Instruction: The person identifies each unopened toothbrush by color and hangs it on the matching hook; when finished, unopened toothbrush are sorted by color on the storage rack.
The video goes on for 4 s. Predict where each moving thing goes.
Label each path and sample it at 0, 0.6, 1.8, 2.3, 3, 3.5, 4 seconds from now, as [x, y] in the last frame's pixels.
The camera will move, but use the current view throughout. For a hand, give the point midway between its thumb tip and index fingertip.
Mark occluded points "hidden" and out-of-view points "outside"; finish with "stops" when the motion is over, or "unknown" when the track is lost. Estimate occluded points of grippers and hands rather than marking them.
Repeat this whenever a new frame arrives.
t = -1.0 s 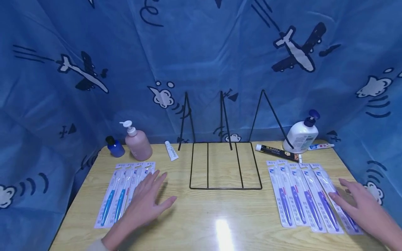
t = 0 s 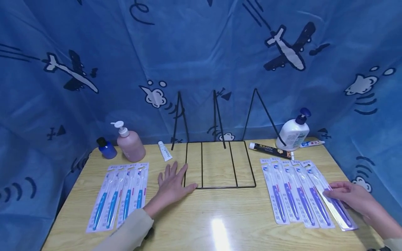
packaged purple toothbrush: [329, 195] [318, 181] [280, 166] [263, 135] [254, 118] [251, 115] [251, 115]
right hand: [321, 186] [313, 170] [279, 164] [263, 135] [254, 117] [269, 118] [299, 146]

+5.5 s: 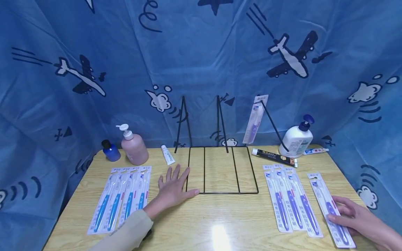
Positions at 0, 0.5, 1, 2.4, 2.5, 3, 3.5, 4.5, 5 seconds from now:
packaged purple toothbrush: [329, 208] [326, 202] [310, 180] [264, 140] [262, 136] [260, 128] stops
right hand: [322, 202] [319, 195] [306, 185] [262, 147] [260, 143] [260, 135] [272, 142] [300, 192] [303, 203]

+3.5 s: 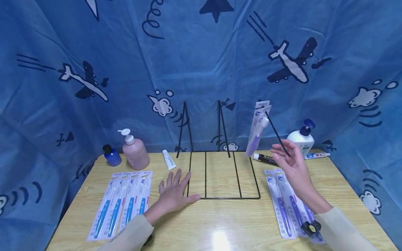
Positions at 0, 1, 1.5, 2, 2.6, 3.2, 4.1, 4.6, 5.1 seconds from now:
packaged purple toothbrush: [309, 213] [306, 207] [309, 208] [310, 208] [313, 209] [303, 185] [278, 166] [265, 139] [261, 136]
right hand: [274, 146] [302, 197] [306, 207] unknown

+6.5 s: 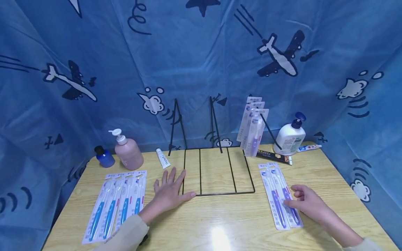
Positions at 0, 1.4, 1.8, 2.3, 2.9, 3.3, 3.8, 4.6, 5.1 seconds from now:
packaged purple toothbrush: [286, 195] [296, 194] [294, 178] [287, 174] [274, 173] [265, 151] [257, 136] stops
right hand: [284, 189] [291, 188] [289, 180] [283, 179] [272, 176] [262, 157] [254, 143] [267, 151] [271, 182]

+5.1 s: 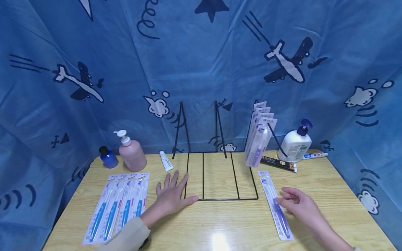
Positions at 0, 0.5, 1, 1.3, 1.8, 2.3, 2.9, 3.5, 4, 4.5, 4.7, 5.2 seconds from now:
packaged purple toothbrush: [275, 204] [276, 206] [285, 218] [283, 222] [289, 200] [300, 190] [280, 176] [264, 152] [261, 157] stops
right hand: [275, 189] [275, 206] [279, 215] [279, 212] [286, 192] [294, 192] [277, 179] [263, 160] [260, 179] [237, 185] [231, 181] [229, 180]

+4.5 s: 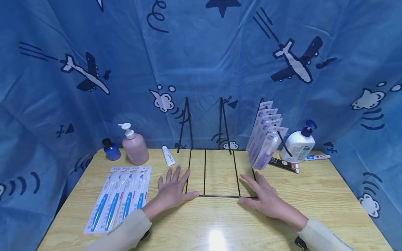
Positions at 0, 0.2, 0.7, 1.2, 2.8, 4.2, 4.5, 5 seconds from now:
packaged blue toothbrush: [104, 199] [104, 199] [104, 199] [104, 199] [98, 200] [173, 182] [180, 181] [180, 166]
right hand: [239, 183] [233, 179] stops

